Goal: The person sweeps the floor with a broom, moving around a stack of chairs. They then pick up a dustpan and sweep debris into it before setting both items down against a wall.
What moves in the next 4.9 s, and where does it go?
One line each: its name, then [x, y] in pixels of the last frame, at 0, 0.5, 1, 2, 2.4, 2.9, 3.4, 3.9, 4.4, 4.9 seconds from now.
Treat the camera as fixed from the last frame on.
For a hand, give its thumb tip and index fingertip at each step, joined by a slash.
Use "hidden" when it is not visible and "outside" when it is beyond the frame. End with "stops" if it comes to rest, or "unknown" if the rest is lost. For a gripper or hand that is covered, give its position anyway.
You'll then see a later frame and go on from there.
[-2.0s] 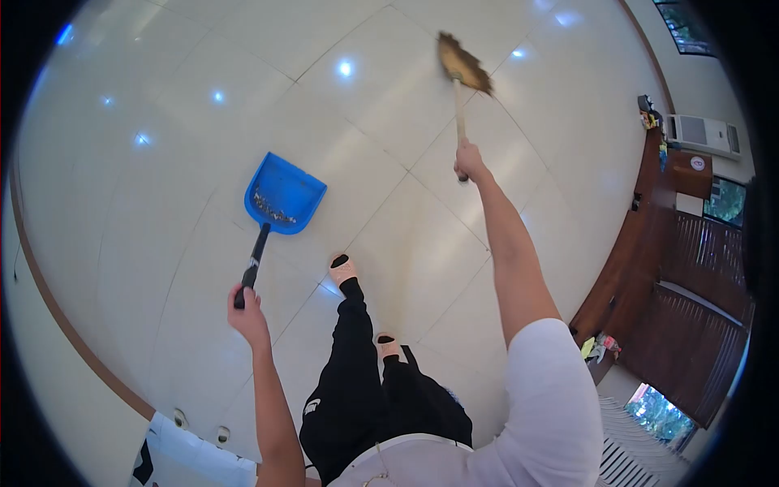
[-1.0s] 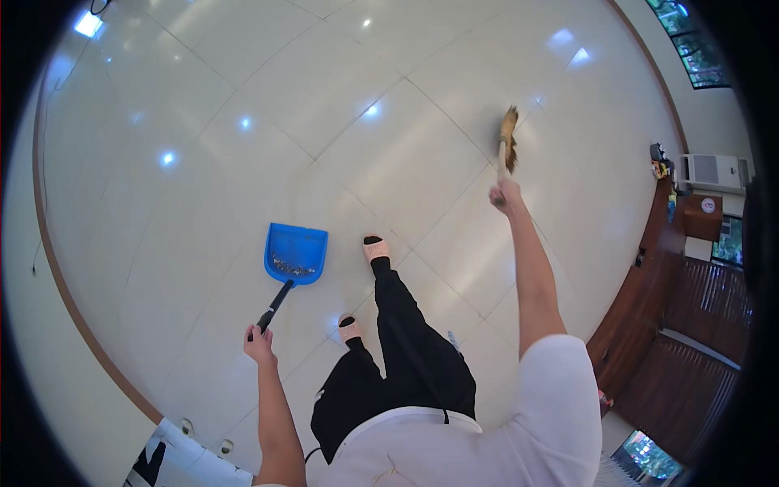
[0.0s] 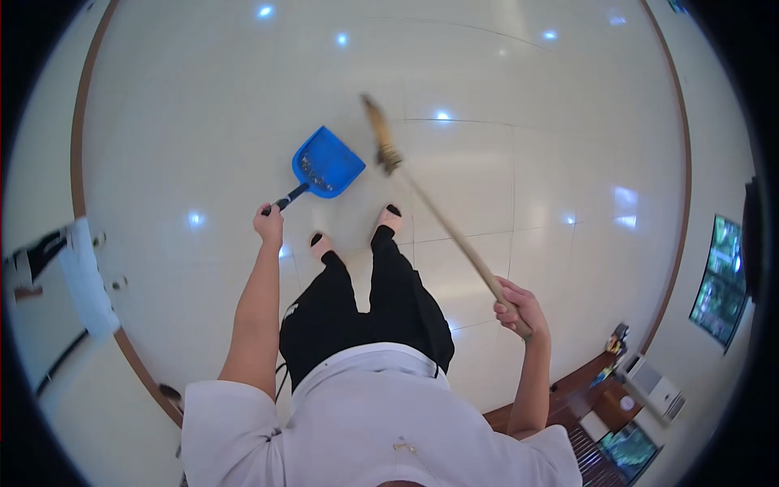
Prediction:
blue dustpan with long black handle: [324, 168] [233, 258] [221, 271] [195, 292] [175, 286] [182, 286] [177, 302] [187, 304] [187, 298] [163, 304]
straw broom with tan handle: [420, 195] [351, 237] [292, 286] [161, 282] [129, 150] [141, 229] [97, 230] [131, 272] [89, 191] [85, 201]
left hand: [273, 204]/[269, 203] [218, 297]/[216, 293] [209, 307]/[208, 305] [203, 331]/[205, 331] [197, 342]/[200, 342] [193, 318]/[198, 321] [200, 336]/[204, 338] [204, 327]/[211, 330] [216, 341]/[220, 341] [190, 365]/[199, 364]
right hand: [505, 286]/[494, 273] [373, 304]/[370, 296] [404, 373]/[392, 354] [178, 267]/[186, 259] [141, 130]/[146, 127] [150, 212]/[158, 206] [84, 205]/[93, 199] [127, 247]/[131, 242] [76, 159]/[85, 158] [92, 200]/[94, 201]

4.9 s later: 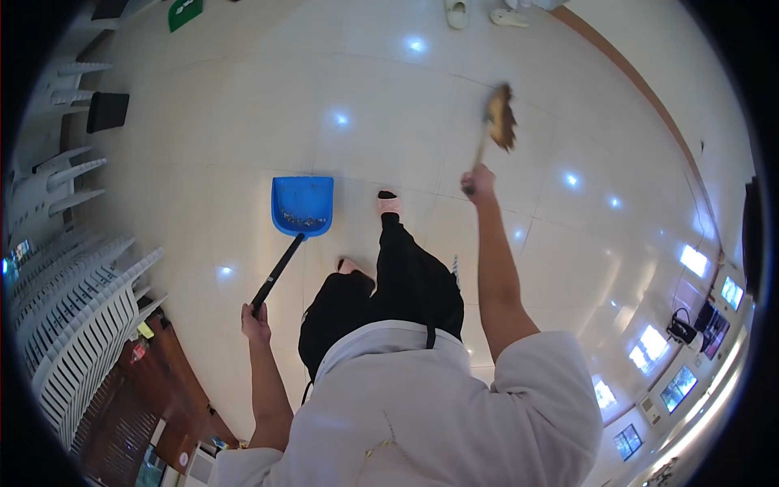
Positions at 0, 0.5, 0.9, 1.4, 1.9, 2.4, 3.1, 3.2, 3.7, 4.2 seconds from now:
blue dustpan with long black handle: [302, 213] [262, 194] [243, 185] [261, 192] [270, 230] [273, 236] [270, 217] [273, 223] [268, 253] [274, 248]
straw broom with tan handle: [486, 138] [323, 129] [277, 219] [430, 296] [379, 315] [385, 323] [389, 324] [380, 333] [352, 372] [363, 362]
left hand: [250, 300]/[249, 296] [231, 233]/[227, 232] [214, 209]/[212, 205] [205, 221]/[201, 214] [207, 247]/[203, 239] [202, 253]/[197, 242] [208, 230]/[205, 219] [205, 230]/[204, 221] [193, 255]/[194, 254] [183, 254]/[186, 252]
right hand: [476, 162]/[473, 164] [355, 169]/[356, 179] [356, 287]/[352, 275] [409, 393]/[416, 375] [387, 386]/[384, 375] [401, 364]/[400, 370] [385, 362]/[384, 371] [376, 366]/[374, 375] [349, 397]/[342, 400] [343, 389]/[342, 393]

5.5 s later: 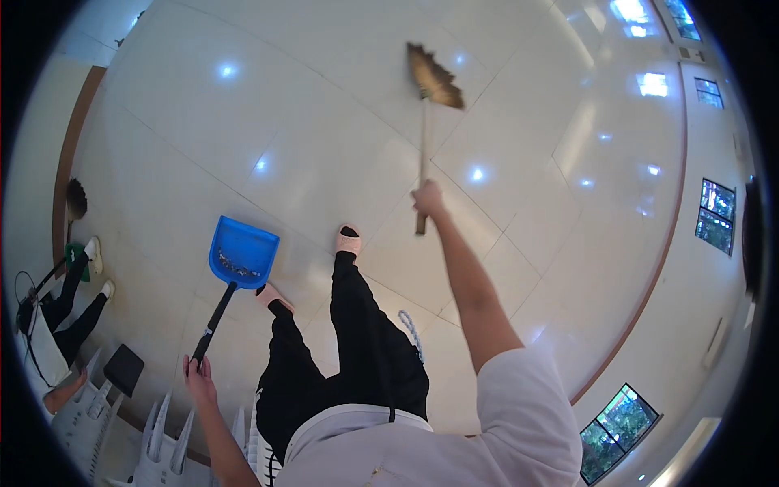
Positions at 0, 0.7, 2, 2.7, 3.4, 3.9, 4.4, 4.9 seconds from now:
blue dustpan with long black handle: [241, 261] [205, 288] [216, 288] [208, 308] [217, 330] [204, 336] [178, 331] [185, 318]
straw broom with tan handle: [425, 122] [270, 325] [372, 382] [245, 379] [327, 418] [237, 404] [283, 379] [202, 388]
left hand: [193, 358]/[187, 351] [179, 315]/[174, 310] [167, 320]/[164, 312] [171, 314]/[168, 308] [167, 338]/[164, 328] [168, 333]/[166, 327] [150, 356]/[146, 351] [156, 344]/[153, 341]
right hand: [413, 189]/[422, 187] [352, 419]/[350, 388] [368, 437]/[378, 421] [243, 421]/[255, 400] [306, 438]/[317, 429] [263, 459]/[269, 440] [278, 408]/[286, 393] [264, 444]/[258, 417]

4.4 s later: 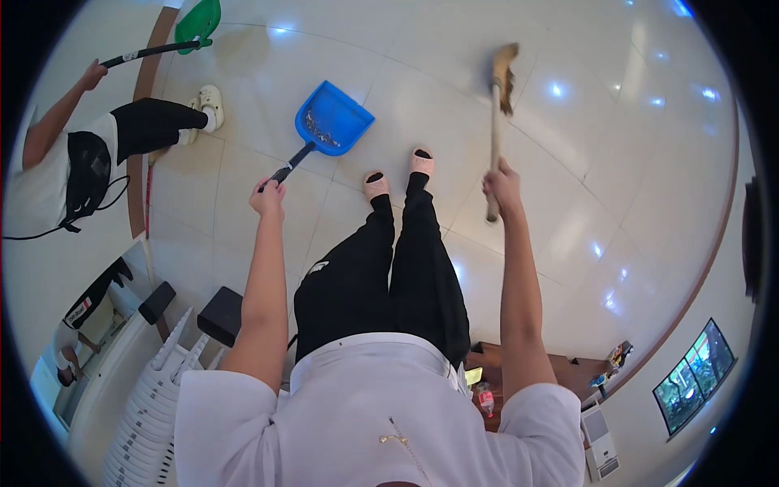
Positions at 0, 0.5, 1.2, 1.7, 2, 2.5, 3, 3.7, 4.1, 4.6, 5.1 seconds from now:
blue dustpan with long black handle: [330, 124] [341, 108] [337, 85] [323, 98] [316, 101] [336, 112] [341, 128] [352, 111] [347, 104] [326, 89] [310, 110]
straw broom with tan handle: [495, 112] [406, 103] outside [373, 46] [426, 50] [455, 121] [525, 159] [487, 120] [512, 64] outside [370, 53]
left hand: [275, 177]/[269, 174] [291, 152]/[285, 153] [303, 147]/[296, 150] [295, 147]/[290, 150] [285, 161]/[280, 162] [300, 149]/[294, 148] [288, 175]/[283, 168] [301, 143]/[292, 140] [290, 152]/[281, 150] [291, 152]/[285, 154] [290, 164]/[285, 166]
right hand: [489, 171]/[492, 155] [510, 168]/[487, 143] outside [469, 58]/[444, 49] [571, 131]/[550, 105] [494, 208]/[494, 175] [613, 287]/[605, 253] [535, 194]/[524, 170] [654, 161]/[621, 136] [529, 26]/[527, 23] [476, 45]/[461, 43]

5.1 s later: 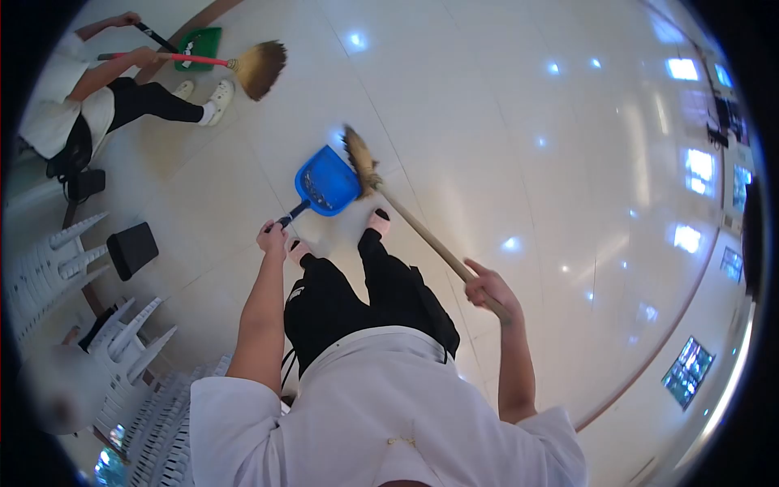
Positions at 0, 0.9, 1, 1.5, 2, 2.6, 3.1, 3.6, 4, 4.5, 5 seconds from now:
blue dustpan with long black handle: [324, 186] [351, 93] [372, 73] [448, 10] outside outside outside outside outside outside outside
straw broom with tan handle: [403, 212] [535, 191] [538, 183] [576, 85] [532, 16] [550, 28] [565, 74] [603, 82] [593, 42] [577, 2] outside
left hand: [277, 220]/[272, 216] [298, 125]/[294, 121] [314, 91]/[311, 88] [402, 12]/[397, 12] outside outside outside outside outside outside outside
right hand: [473, 283]/[468, 259] [545, 206]/[545, 208] [544, 198]/[544, 199] [568, 87]/[569, 87] [536, 42]/[536, 44] [595, 71]/[589, 78] [575, 84]/[575, 86] [610, 80]/[610, 80] [605, 28]/[597, 32] outside outside

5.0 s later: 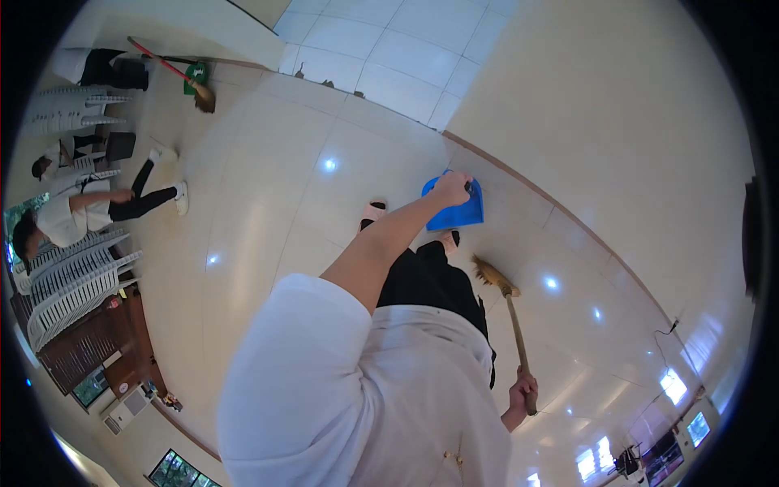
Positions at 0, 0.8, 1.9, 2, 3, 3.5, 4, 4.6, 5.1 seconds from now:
blue dustpan with long black handle: [455, 208] [497, 201] [306, 152] [301, 147] [307, 96] [300, 91] [293, 97] [302, 88] [302, 67]
straw broom with tan handle: [512, 312] [531, 310] [421, 188] [397, 178] [336, 73] outside [317, 69] outside outside
left hand: [463, 188]/[470, 175] [498, 183]/[500, 179] [260, 181]/[259, 177] [264, 172]/[261, 168] [280, 121]/[276, 122] [264, 131]/[263, 133] [266, 128]/[263, 131] [272, 127]/[269, 129] [270, 111]/[267, 114]
right hand: [535, 375]/[524, 361] [547, 355]/[539, 351] [390, 215]/[390, 213] [368, 229]/[367, 226] [353, 114]/[363, 103] [402, 26]/[408, 20] [357, 86]/[356, 71] [456, 7]/[464, 7] outside

